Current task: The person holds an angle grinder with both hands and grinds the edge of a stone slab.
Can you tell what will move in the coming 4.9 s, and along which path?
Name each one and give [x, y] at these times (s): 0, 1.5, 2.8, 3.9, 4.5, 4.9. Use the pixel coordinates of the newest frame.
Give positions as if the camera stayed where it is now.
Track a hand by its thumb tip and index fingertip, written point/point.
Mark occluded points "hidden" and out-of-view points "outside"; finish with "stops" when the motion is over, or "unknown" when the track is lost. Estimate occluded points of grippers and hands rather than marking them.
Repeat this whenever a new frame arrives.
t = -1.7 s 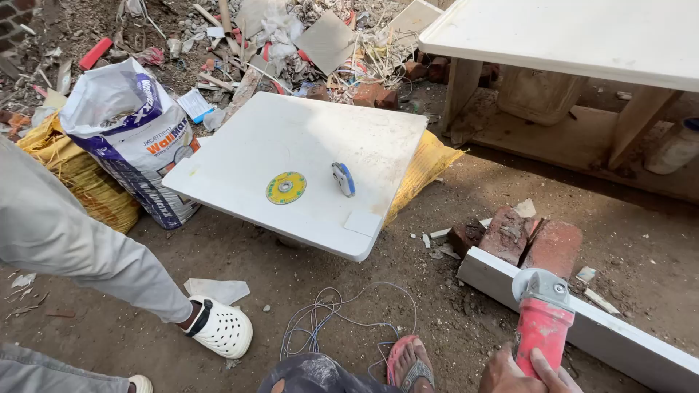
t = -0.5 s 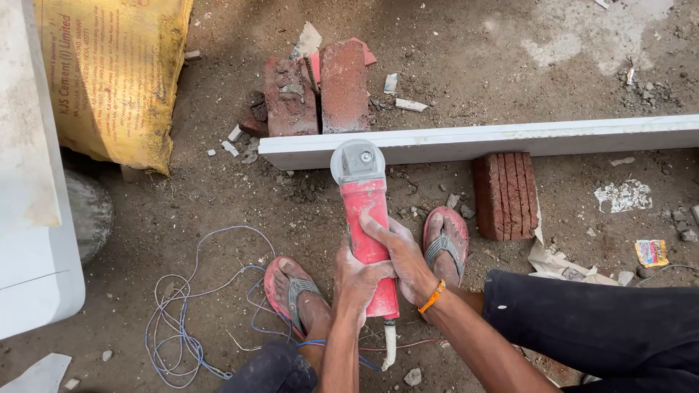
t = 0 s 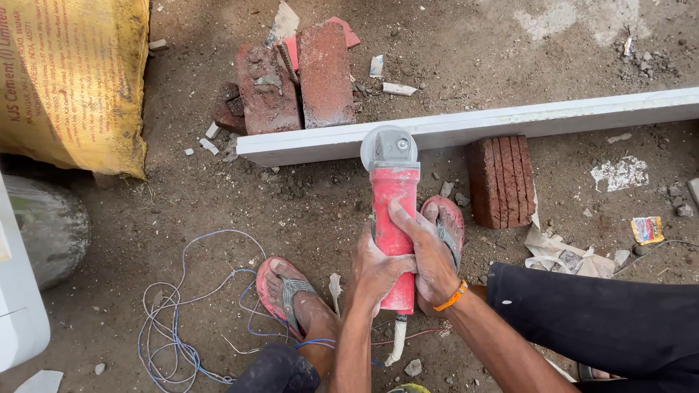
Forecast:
red angle grinder: [394, 214] [389, 215] [402, 211] [386, 209] [396, 204] [426, 202]
left hand: [418, 263]/[396, 225] [417, 260]/[398, 228] [420, 256]/[401, 223] [414, 255]/[396, 222] [422, 251]/[403, 218] [442, 250]/[425, 216]
right hand: [396, 212]/[383, 206] [394, 211]/[380, 211] [402, 205]/[389, 208] [392, 206]/[381, 212] [404, 202]/[392, 205] [431, 197]/[418, 198]

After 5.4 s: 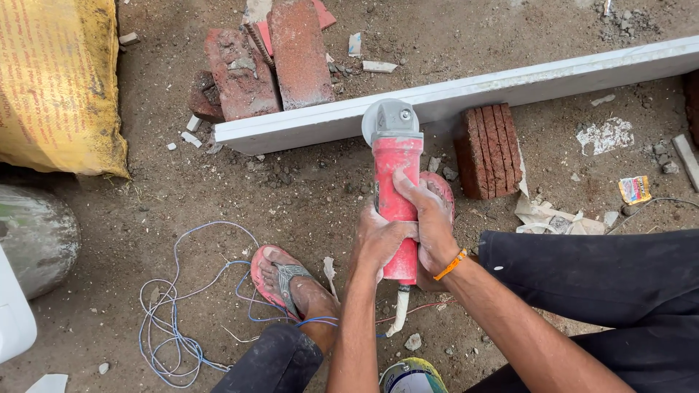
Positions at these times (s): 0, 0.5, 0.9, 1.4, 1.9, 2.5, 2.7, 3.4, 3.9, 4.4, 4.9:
red angle grinder: [398, 186] [400, 187] [402, 186] [398, 185] [325, 202] [337, 202] [353, 200] [360, 196] [359, 196] [297, 203] [305, 197]
left hand: [417, 231]/[398, 198] [420, 232]/[400, 201] [420, 232]/[402, 201] [414, 229]/[396, 198] [357, 238]/[340, 212] [368, 238]/[352, 212] [375, 242]/[360, 212] [379, 242]/[363, 210] [378, 239]/[361, 209] [333, 241]/[316, 213] [330, 241]/[317, 209]
right hand: [397, 180]/[386, 182] [402, 180]/[391, 182] [402, 179]/[391, 180] [397, 179]/[388, 179] [325, 198]/[324, 207] [338, 198]/[334, 206] [349, 195]/[342, 201] [358, 191]/[349, 193] [357, 194]/[347, 196] [297, 202]/[295, 208] [302, 193]/[297, 194]

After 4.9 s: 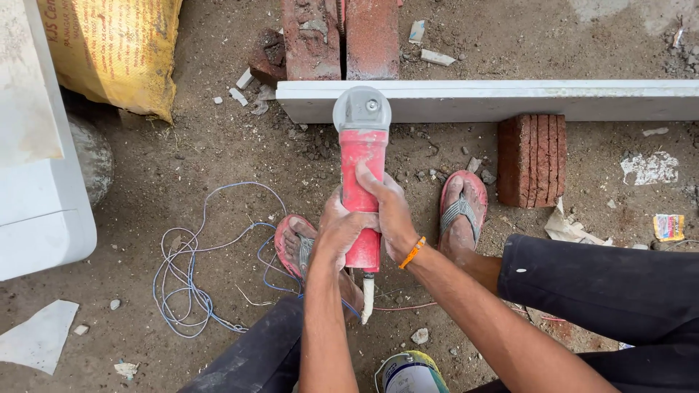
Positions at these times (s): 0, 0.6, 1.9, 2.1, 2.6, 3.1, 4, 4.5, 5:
red angle grinder: [362, 176] [330, 179] [298, 179] [340, 177] [303, 174] [333, 170] [320, 176] [393, 172] [426, 172]
left hand: [378, 223]/[367, 190] [350, 223]/[338, 193] [330, 219]/[317, 191] [360, 220]/[344, 186] [336, 211]/[323, 187] [355, 214]/[343, 183] unknown
right hand: [364, 169]/[354, 171] [328, 172]/[323, 179] [300, 173]/[300, 179] [339, 174]/[332, 176] [305, 167]/[305, 174] [334, 162]/[327, 165] [319, 186]/[324, 192] [398, 158]/[387, 166] [430, 162]/[416, 167]

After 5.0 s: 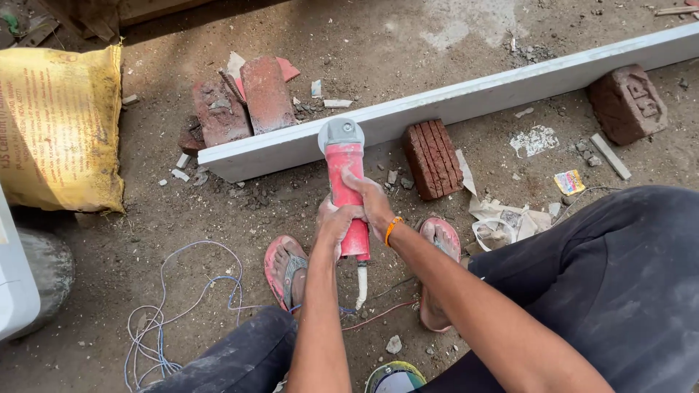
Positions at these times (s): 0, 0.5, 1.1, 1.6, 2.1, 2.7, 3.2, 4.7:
red angle grinder: [347, 186] [334, 197] [353, 185] [360, 185] [354, 188] [363, 182] [351, 184] [336, 188]
left hand: [363, 215]/[356, 199] [355, 223]/[344, 208] [374, 215]/[358, 198] [376, 219]/[365, 201] [375, 220]/[363, 203] [378, 217]/[369, 201] [373, 220]/[360, 202] [363, 216]/[351, 202]
right hand: [345, 176]/[340, 184] [335, 190]/[333, 197] [355, 177]/[348, 186] [359, 177]/[352, 186] [357, 178]/[351, 186] [364, 174]/[357, 182] [350, 176]/[344, 190] [328, 180]/[323, 186]

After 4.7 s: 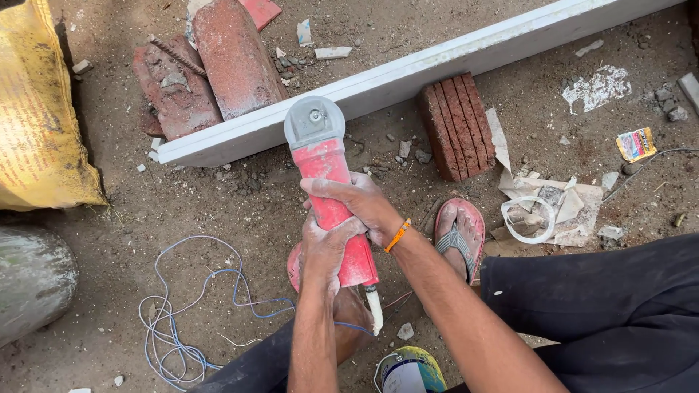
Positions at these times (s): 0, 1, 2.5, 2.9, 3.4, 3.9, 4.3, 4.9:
red angle grinder: [329, 188] [381, 179] [349, 183] [346, 182] [383, 168] [349, 177] [334, 179] [345, 180]
left hand: [364, 223]/[350, 199] [415, 215]/[391, 188] [387, 215]/[373, 193] [381, 214]/[370, 195] [407, 208]/[390, 180] [381, 207]/[368, 188] [377, 210]/[364, 190] [387, 214]/[374, 193]
right hand: [315, 183]/[313, 184] [364, 172]/[358, 176] [339, 177]/[334, 181] [332, 178]/[329, 180] [364, 160]/[357, 165] [334, 172]/[331, 176] [325, 175]/[323, 179] [336, 177]/[333, 180]

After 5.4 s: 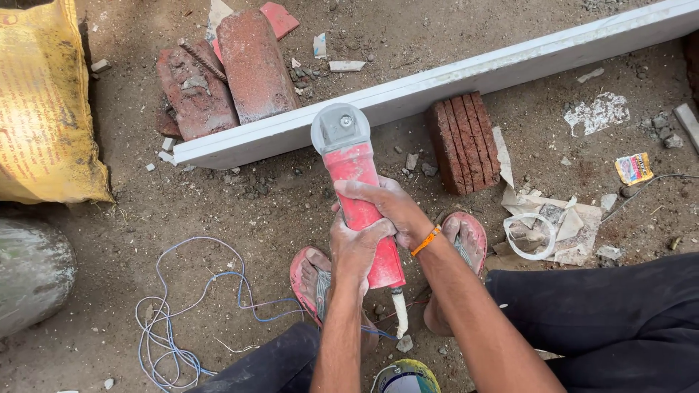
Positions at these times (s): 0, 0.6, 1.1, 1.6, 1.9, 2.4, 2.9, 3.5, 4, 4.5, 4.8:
red angle grinder: [356, 192] [384, 187] [388, 182] [382, 181] [367, 186] [375, 190] [383, 186] [394, 184] [391, 185] [389, 185] [375, 190]
left hand: [390, 225]/[379, 205] [413, 222]/[397, 197] [419, 216]/[399, 193] [415, 218]/[395, 193] [403, 220]/[388, 199] [408, 223]/[391, 199] [414, 222]/[396, 198] [422, 220]/[403, 192] [417, 221]/[401, 196] [417, 221]/[398, 195] [409, 219]/[392, 196]
right hand: [347, 187]/[343, 188] [371, 181]/[365, 184] [376, 174]/[369, 177] [371, 174]/[364, 180] [355, 179]/[350, 183] [359, 181]/[354, 187] [366, 178]/[360, 182] [377, 173]/[370, 177] [374, 176]/[366, 180] [372, 177]/[365, 182] [364, 182]/[359, 185]

